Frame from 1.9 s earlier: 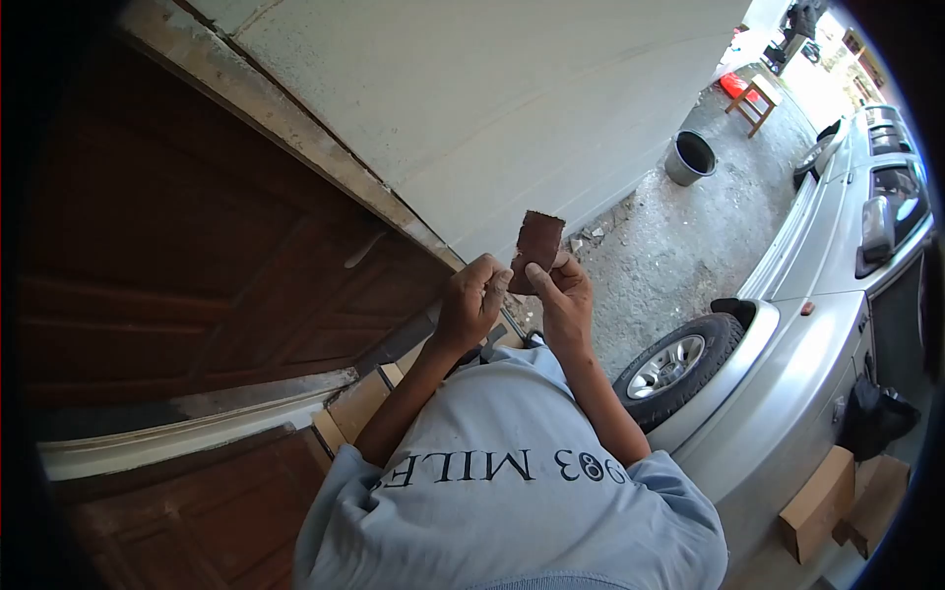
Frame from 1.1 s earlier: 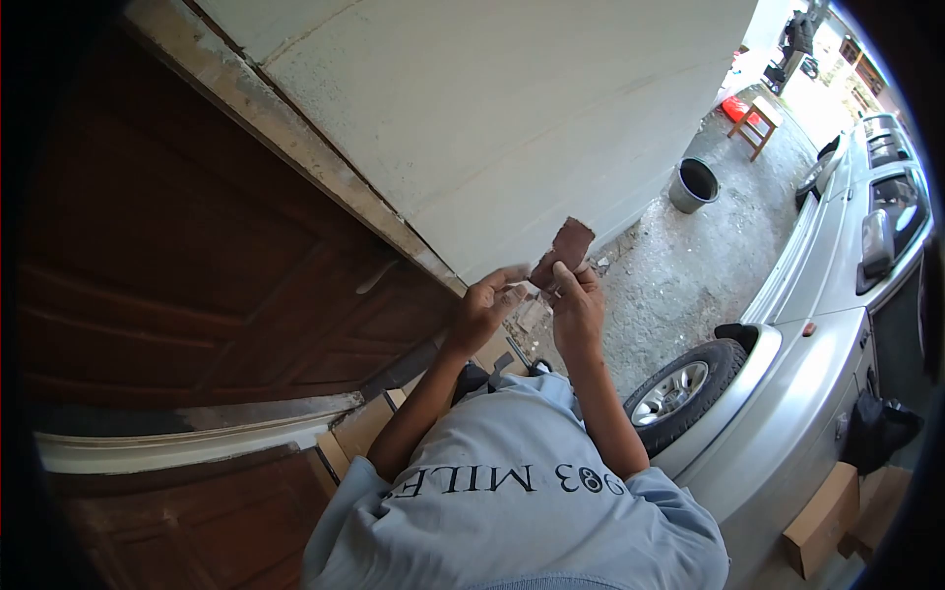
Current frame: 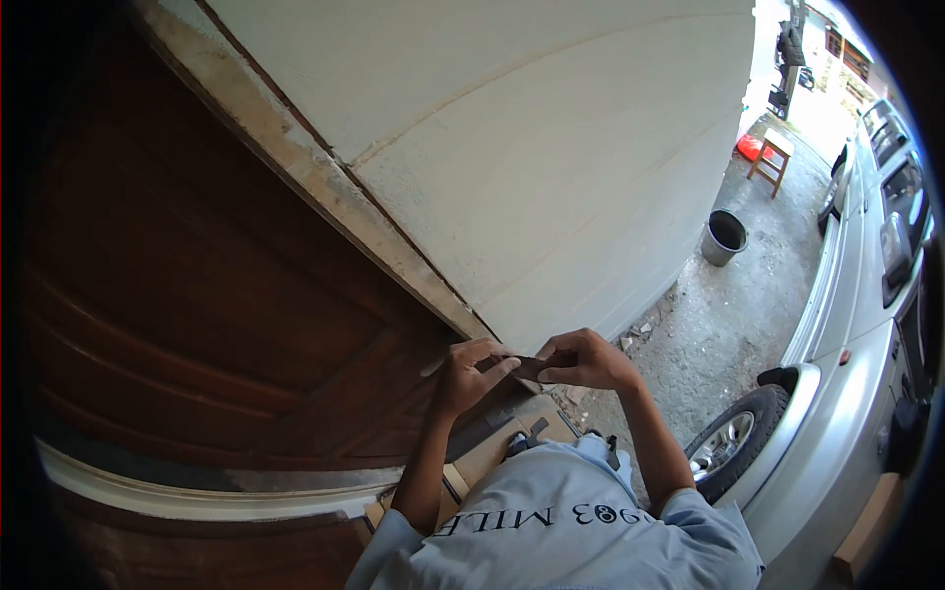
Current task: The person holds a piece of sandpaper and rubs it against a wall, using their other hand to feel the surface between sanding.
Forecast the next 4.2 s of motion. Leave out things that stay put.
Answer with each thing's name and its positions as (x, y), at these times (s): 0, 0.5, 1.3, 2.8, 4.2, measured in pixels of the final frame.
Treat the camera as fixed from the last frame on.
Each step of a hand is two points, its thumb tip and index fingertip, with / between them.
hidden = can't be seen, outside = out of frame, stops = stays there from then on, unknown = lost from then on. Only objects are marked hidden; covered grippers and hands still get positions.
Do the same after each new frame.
brown piece of sandpaper: (533, 367) (505, 333) (530, 184) (466, 205) (469, 163)
left hand: (514, 361)/(513, 356) (484, 320)/(482, 312) (432, 255)/(429, 238) (422, 207)/(418, 202) (424, 208)/(415, 203)
right hand: (543, 377)/(542, 366) (523, 331)/(500, 317) (537, 193)/(526, 165) (452, 231)/(457, 196) (456, 198)/(463, 158)

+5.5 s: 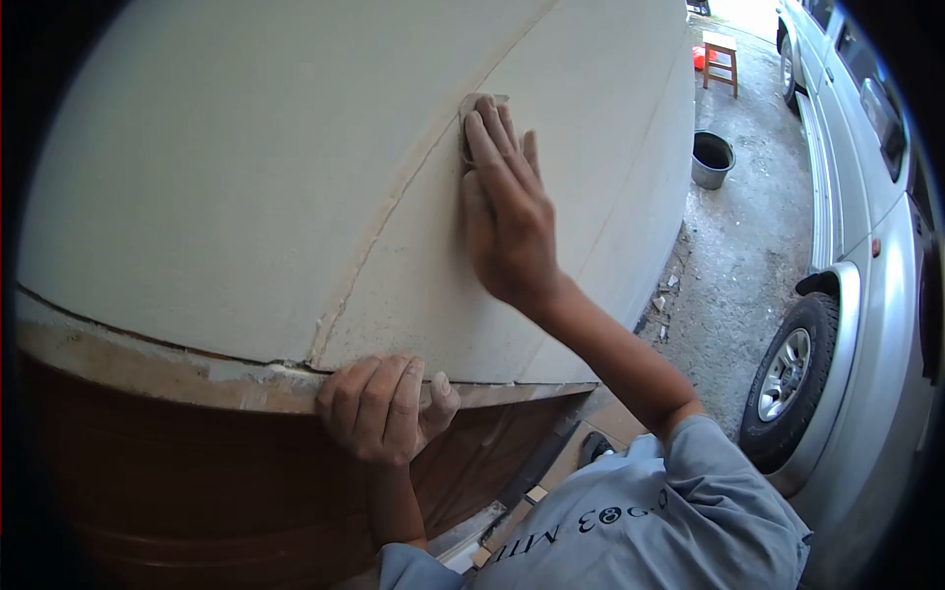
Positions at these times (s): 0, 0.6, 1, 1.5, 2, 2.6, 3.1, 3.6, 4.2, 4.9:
brown piece of sandpaper: (480, 118) (476, 280) (469, 253) (431, 197) (486, 294) (441, 275) (408, 268) (472, 277) (446, 234) (509, 275)
left hand: (431, 374)/(415, 367) (427, 380)/(414, 371) (427, 378)/(413, 371) (430, 373)/(415, 369) (425, 367)/(414, 364) (426, 363)/(413, 358) (429, 359)/(411, 344) (424, 357)/(416, 348) (424, 359)/(415, 355) (425, 365)/(416, 358)
right hand: (473, 201)/(464, 135) (479, 321)/(460, 288) (486, 295)/(456, 258) (460, 269)/(420, 217) (502, 332)/(471, 306) (469, 321)/(429, 290) (454, 328)/(411, 299) (495, 318)/(467, 294) (466, 281)/(431, 253) (514, 304)/(492, 287)

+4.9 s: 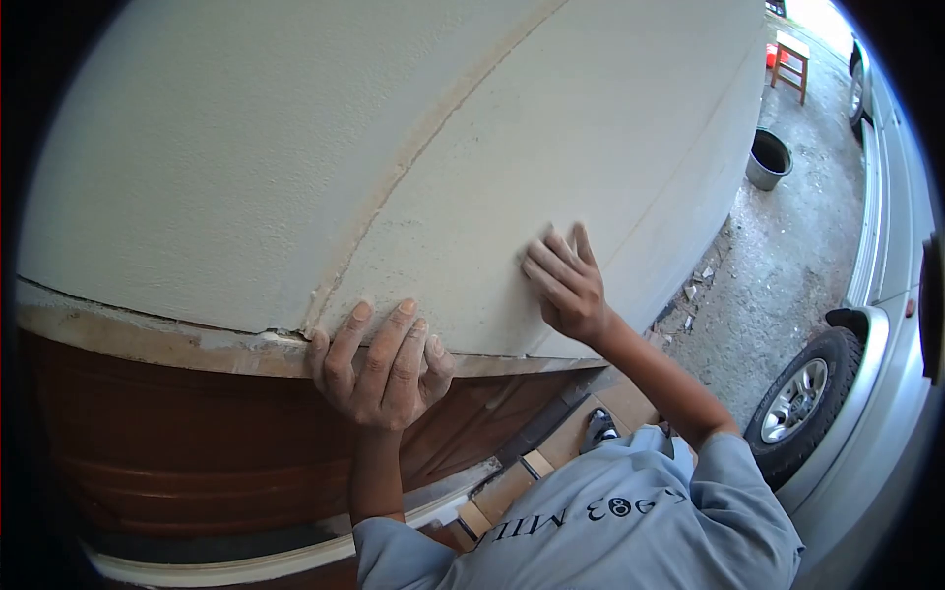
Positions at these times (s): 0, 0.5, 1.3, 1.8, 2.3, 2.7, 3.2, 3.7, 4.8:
brown piece of sandpaper: (537, 249) (494, 252) (513, 239) (451, 164) (491, 172) (505, 136) (561, 204) (564, 216) (552, 204)
right hand: (539, 280)/(516, 260) (511, 290)/(482, 269) (522, 278)/(493, 256) (500, 242)/(454, 204) (508, 227)/(474, 196) (515, 192)/(485, 151) (564, 239)/(543, 213) (562, 238)/(542, 215) (558, 246)/(538, 221)

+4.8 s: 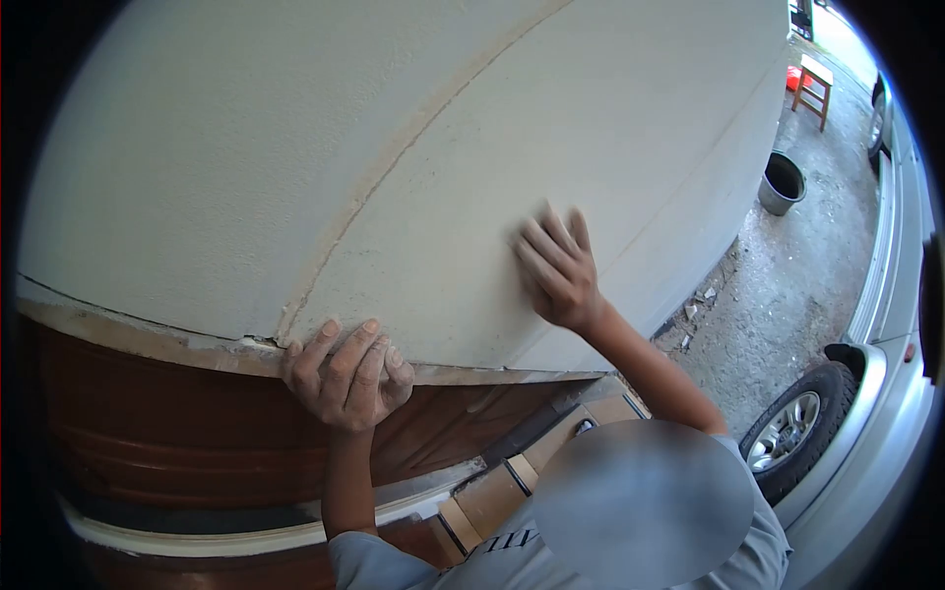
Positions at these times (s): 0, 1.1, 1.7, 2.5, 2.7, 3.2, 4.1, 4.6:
brown piece of sandpaper: (530, 227) (464, 120) (525, 289) (517, 281) (393, 210) (374, 231) (520, 258) (545, 206)
left hand: (385, 355)/(379, 349) (383, 352)/(380, 346) (383, 354)/(380, 347) (399, 332)/(384, 297) (394, 333)/(382, 300) (389, 341)/(383, 314) stops
right hand: (534, 269)/(513, 244) (481, 206)/(447, 152) (527, 314)/(506, 296) (510, 310)/(493, 281) (434, 286)/(394, 247) (414, 293)/(363, 266) (518, 286)/(494, 257) (544, 248)/(525, 213)

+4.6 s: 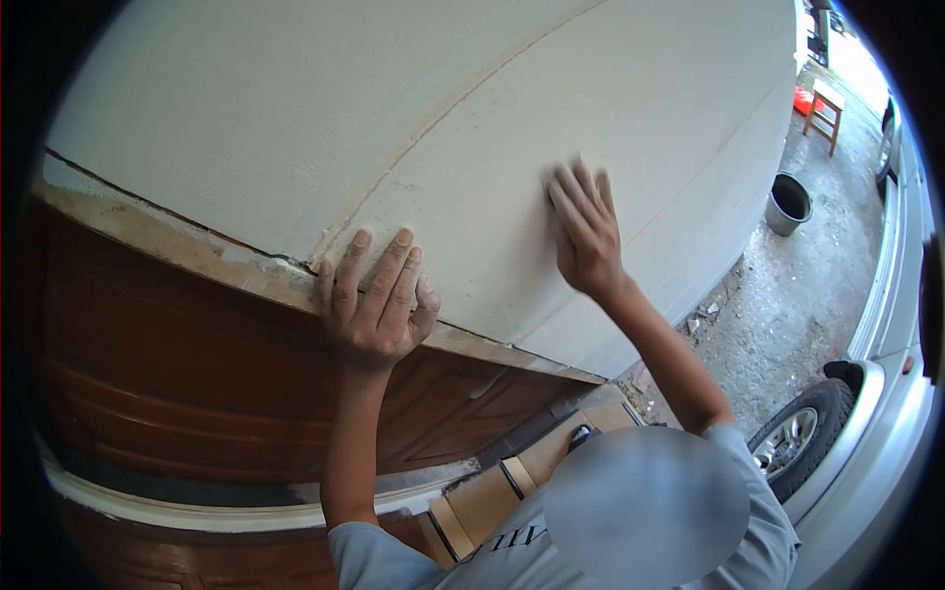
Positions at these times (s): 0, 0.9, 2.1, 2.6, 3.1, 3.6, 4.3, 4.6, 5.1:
brown piece of sandpaper: (564, 178) (547, 89) (581, 220) (547, 170) (480, 129) (461, 180) (562, 298) (622, 350) (585, 400)
right hand: (561, 217)/(546, 182) (553, 141)/(532, 96) (577, 243)/(560, 223) (558, 217)/(535, 184) (505, 192)/(460, 144) (487, 238)/(447, 201) (577, 323)/(565, 296) (644, 348)/(622, 325) (614, 413)/(621, 390)

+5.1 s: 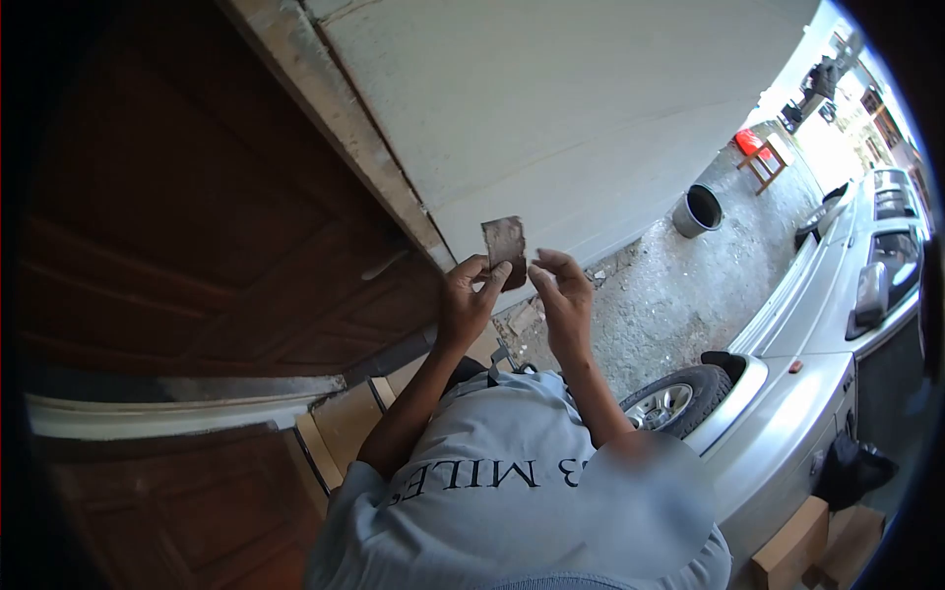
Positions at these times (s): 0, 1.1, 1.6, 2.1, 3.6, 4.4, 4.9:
brown piece of sandpaper: (505, 252) (449, 398) (420, 422) (402, 467) (537, 101) (481, 116) (478, 104)
left hand: (507, 270)/(506, 272) (435, 403)/(437, 393) (388, 437)/(387, 396) (379, 485)/(385, 458) (412, 206)/(412, 193) (404, 66)/(404, 53) (402, 69)/(401, 60)
right hand: (534, 267)/(541, 249) (461, 404)/(465, 390) (422, 436)/(424, 423) (396, 486)/(395, 461) (530, 128)/(539, 81) (476, 140)/(475, 110) (468, 124)/(473, 94)

